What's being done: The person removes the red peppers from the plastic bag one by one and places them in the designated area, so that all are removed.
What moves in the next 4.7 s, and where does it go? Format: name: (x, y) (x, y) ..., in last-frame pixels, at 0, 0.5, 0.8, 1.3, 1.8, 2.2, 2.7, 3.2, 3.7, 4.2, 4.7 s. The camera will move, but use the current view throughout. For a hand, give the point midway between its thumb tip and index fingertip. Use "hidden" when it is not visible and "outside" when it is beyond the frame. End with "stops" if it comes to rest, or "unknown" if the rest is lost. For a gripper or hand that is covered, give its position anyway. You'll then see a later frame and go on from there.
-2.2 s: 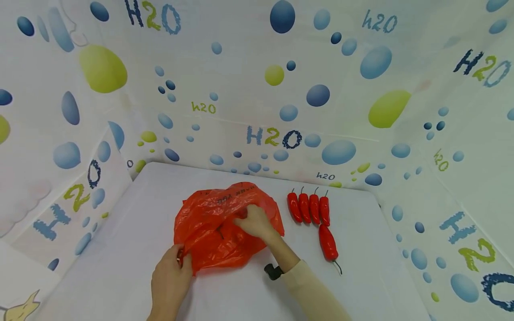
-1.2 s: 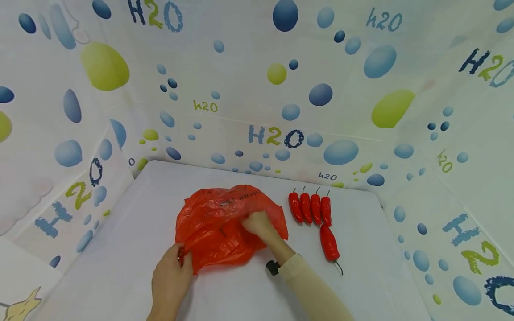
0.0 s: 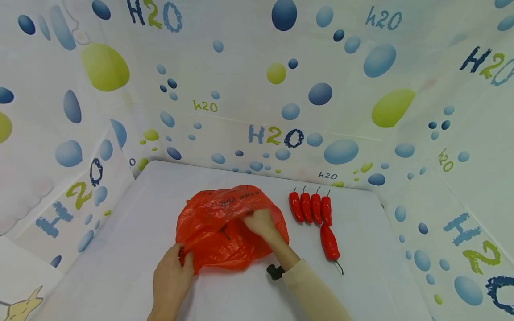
red chili pepper: hidden (254, 216) (253, 218) (257, 222) (258, 221) (262, 220) (268, 219) (276, 221) (285, 224) (296, 227) (310, 233)
right hand: (235, 208) (241, 220) (242, 217) (248, 220) (253, 225) (259, 227) (266, 230) (273, 233) (281, 237) (292, 239) (304, 244)

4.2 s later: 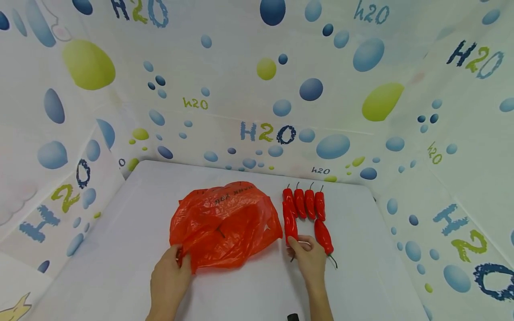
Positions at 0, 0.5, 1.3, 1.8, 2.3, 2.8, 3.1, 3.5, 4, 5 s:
red chili pepper: (290, 224) (304, 229) (312, 234) (314, 236) stops
right hand: (286, 236) (298, 240) (307, 246) (310, 248) (310, 247) (308, 247) (307, 247) (309, 249) (316, 252) (265, 233)

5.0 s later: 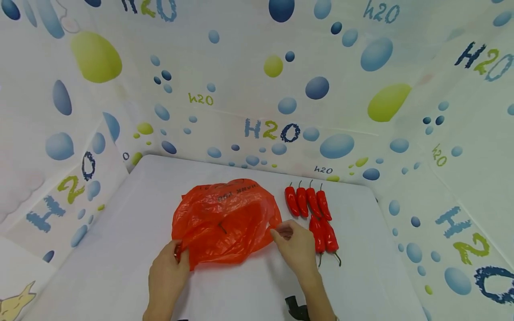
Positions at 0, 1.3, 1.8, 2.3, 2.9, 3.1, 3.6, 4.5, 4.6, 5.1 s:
red chili pepper: hidden hidden hidden hidden (227, 218) (226, 220) (226, 224) (239, 224) (243, 222) (258, 221)
right hand: (268, 230) (207, 223) unknown

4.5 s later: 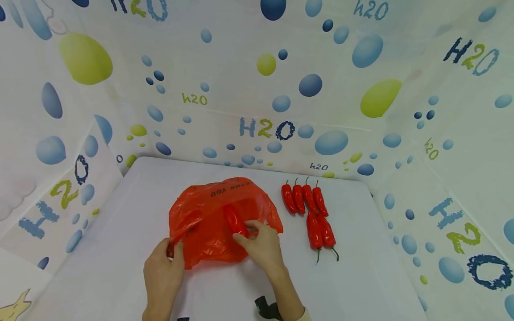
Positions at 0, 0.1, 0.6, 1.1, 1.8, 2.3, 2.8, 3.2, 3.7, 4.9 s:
red chili pepper: (236, 223) (240, 221) (255, 220) (285, 213) (301, 218) (302, 224) (303, 230) (303, 232) (302, 233) hidden
right hand: (234, 229) (237, 228) (253, 227) (280, 222) (297, 231) (297, 236) (298, 240) (298, 241) (299, 242) (274, 217)

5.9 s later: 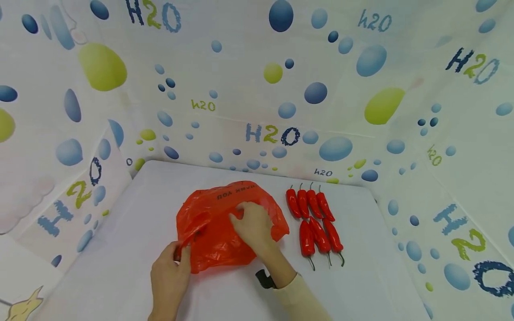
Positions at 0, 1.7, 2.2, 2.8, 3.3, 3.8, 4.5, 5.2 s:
red chili pepper: hidden hidden hidden hidden (219, 226) (227, 228) (256, 229) (287, 224)
right hand: (227, 212) (212, 209) unknown

